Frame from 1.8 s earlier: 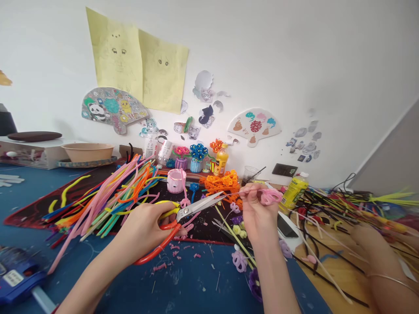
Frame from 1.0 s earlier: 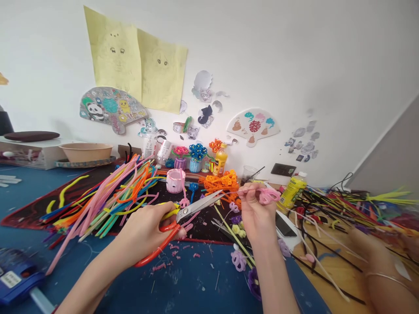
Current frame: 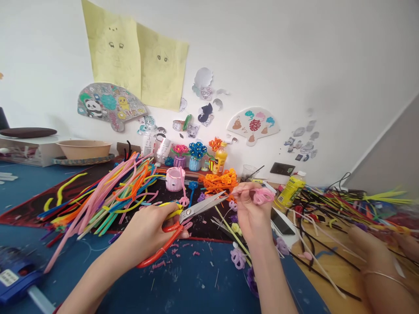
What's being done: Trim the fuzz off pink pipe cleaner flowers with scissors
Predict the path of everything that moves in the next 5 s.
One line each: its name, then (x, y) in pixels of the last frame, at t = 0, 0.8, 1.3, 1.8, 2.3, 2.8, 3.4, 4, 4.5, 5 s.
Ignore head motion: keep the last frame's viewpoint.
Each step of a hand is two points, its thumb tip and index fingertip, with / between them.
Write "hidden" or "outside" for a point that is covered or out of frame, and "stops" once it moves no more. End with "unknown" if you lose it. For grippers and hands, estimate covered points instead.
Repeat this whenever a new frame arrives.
left hand: (183, 228)/(171, 226) (185, 229)/(170, 229) (180, 228)/(166, 227) (182, 226)/(175, 222) (185, 230)/(172, 227) (185, 231)/(171, 230) (184, 232)/(168, 233) (182, 228)/(176, 223) (186, 236)/(175, 235) (182, 238)/(173, 235)

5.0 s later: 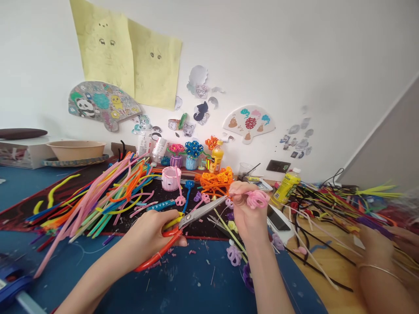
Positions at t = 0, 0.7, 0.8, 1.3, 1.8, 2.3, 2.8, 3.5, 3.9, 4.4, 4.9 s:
scissors with red and yellow handles: (185, 221) (177, 210) (176, 208) (186, 220) (187, 220) (186, 220) (171, 202) (167, 200) (175, 200) (183, 210) (184, 210)
pink pipe cleaner flower: (256, 199) (257, 195) (255, 196) (256, 199) (258, 199) (260, 196) (217, 190) (218, 191) (227, 180) (234, 178) (234, 177)
left hand: (177, 238)/(168, 235) (178, 225)/(167, 229) (177, 225)/(170, 226) (183, 237)/(172, 234) (181, 238)/(172, 238) (180, 235)/(170, 238) (186, 211)/(175, 223) (181, 206)/(174, 220) (174, 211)/(165, 204) (183, 220)/(171, 218) (182, 222)/(167, 226)
right hand: (235, 195)/(239, 196) (237, 191)/(241, 192) (237, 191)/(240, 193) (235, 196)/(238, 197) (236, 196)/(240, 196) (240, 192)/(243, 194) (204, 196)/(209, 199) (203, 193)/(207, 200) (219, 185)/(222, 190) (227, 183)/(225, 184) (230, 182)/(228, 187)

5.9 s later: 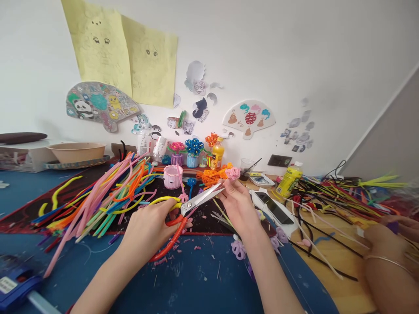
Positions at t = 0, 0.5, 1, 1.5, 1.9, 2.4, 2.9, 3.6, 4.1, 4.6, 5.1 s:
scissors with red and yellow handles: (187, 207) (187, 207) (186, 207) (185, 205) (185, 205) (185, 205) (182, 202) (187, 209) (188, 210) (180, 202) (177, 203)
pink pipe cleaner flower: (232, 174) (233, 174) (233, 175) (230, 174) (229, 175) (231, 175) (235, 175) (240, 176) (241, 175) (224, 175) (198, 189)
left hand: (185, 219)/(172, 220) (181, 217)/(174, 216) (179, 215)/(172, 216) (178, 215)/(172, 210) (176, 215)/(170, 213) (176, 214)/(169, 216) (181, 213)/(173, 211) (182, 217)/(172, 220) (185, 220)/(173, 226) (185, 214)/(176, 217) (196, 213)/(188, 220)
right hand: (225, 181)/(227, 182) (228, 180)/(228, 182) (227, 180)/(227, 183) (224, 180)/(224, 184) (225, 181)/(225, 183) (226, 180)/(228, 184) (229, 179)/(230, 185) (231, 181)/(232, 181) (234, 181)/(236, 181) (223, 181)/(225, 189) (193, 199)/(202, 207)

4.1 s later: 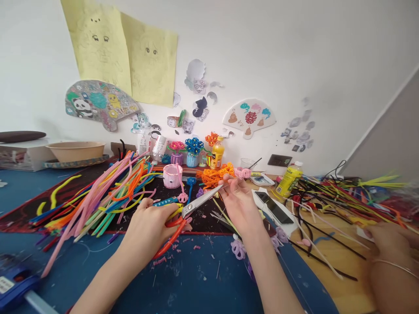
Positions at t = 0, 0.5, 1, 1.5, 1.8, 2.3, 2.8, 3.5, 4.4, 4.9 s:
scissors with red and yellow handles: (188, 209) (180, 201) (177, 202) (175, 205) (175, 204) (176, 208) (175, 211) (186, 208) stops
pink pipe cleaner flower: (242, 174) (225, 174) (197, 188) (196, 187) (199, 184) (194, 184) (207, 185) (226, 180) stops
left hand: (185, 219)/(172, 225) (184, 213)/(175, 217) (196, 212)/(187, 219) (193, 211)/(188, 225) (194, 211)/(188, 223) (192, 214)/(182, 224) (188, 214)/(180, 223) (182, 216)/(173, 215) (182, 218)/(170, 222) (182, 219)/(168, 225)
right hand: (234, 180)/(236, 180) (223, 180)/(225, 188) (193, 198)/(202, 207) (188, 206)/(187, 207) (188, 205)/(189, 206) (187, 209)/(188, 210) (193, 202)/(195, 209) (204, 197)/(202, 200) (207, 194)/(200, 196) (204, 194)/(200, 195)

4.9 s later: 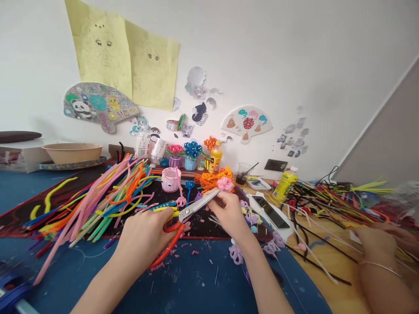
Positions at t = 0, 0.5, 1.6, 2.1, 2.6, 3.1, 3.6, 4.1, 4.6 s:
left hand: (181, 223)/(166, 229) (183, 224)/(175, 224) (178, 221)/(166, 226) (178, 221)/(167, 224) (176, 222)/(164, 227) (178, 221)/(164, 227) (185, 224)/(174, 223) (185, 226)/(174, 233) (188, 225)/(173, 233)
right hand: (204, 198)/(199, 199) (207, 197)/(203, 202) (205, 197)/(204, 206) (206, 201)/(202, 206) (206, 202)/(202, 207) (205, 198)/(203, 204) stops

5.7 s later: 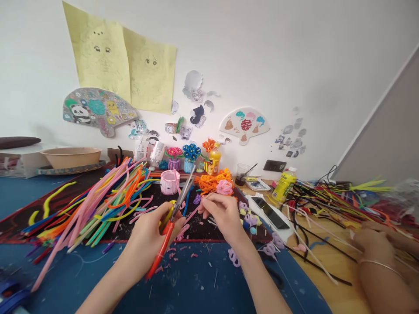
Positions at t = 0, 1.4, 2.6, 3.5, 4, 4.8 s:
scissors with red and yellow handles: (175, 212) (184, 219) (184, 220) (186, 224) (185, 221) (164, 209)
left hand: (186, 221)/(176, 224) (185, 225)/(167, 234) (188, 227)/(169, 239) (190, 233)/(169, 247) (185, 232)/(171, 240) (183, 213)/(173, 234)
right hand: (201, 201)/(200, 212) (201, 202)/(194, 208) (202, 201)/(194, 210) (203, 200)/(202, 217) (203, 201)/(202, 212) (204, 197)/(198, 202)

